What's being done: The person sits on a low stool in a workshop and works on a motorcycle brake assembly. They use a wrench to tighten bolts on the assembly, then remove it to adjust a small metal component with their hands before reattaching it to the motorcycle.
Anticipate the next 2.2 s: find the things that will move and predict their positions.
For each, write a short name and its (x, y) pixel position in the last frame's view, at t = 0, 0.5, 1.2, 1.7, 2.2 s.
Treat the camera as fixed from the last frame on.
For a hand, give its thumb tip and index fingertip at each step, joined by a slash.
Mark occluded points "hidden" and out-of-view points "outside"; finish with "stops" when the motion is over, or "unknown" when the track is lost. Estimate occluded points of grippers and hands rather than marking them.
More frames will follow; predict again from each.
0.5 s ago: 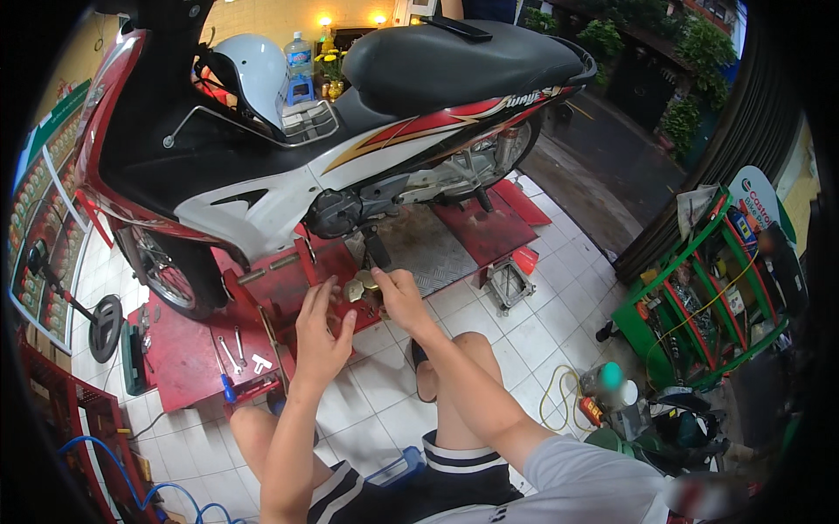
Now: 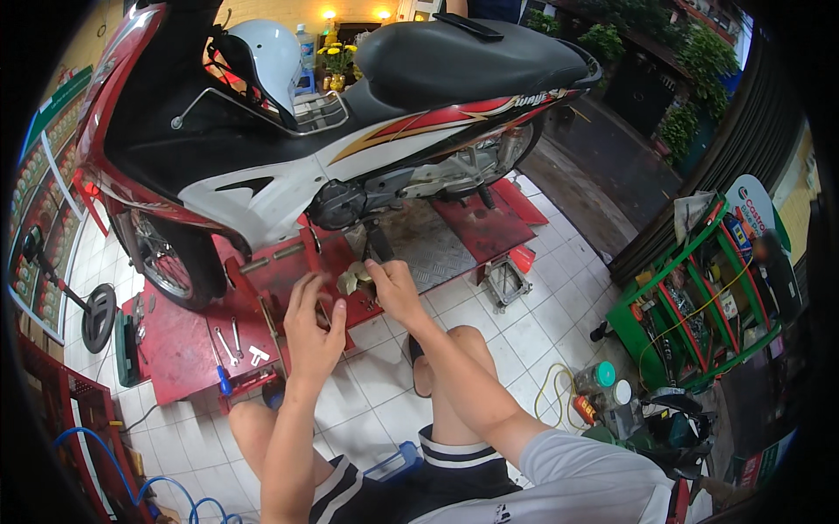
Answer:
left hand: (340, 301)/(327, 276) (338, 303)/(321, 273) (336, 292)/(321, 259) (347, 312)/(339, 281) (347, 317)/(327, 275)

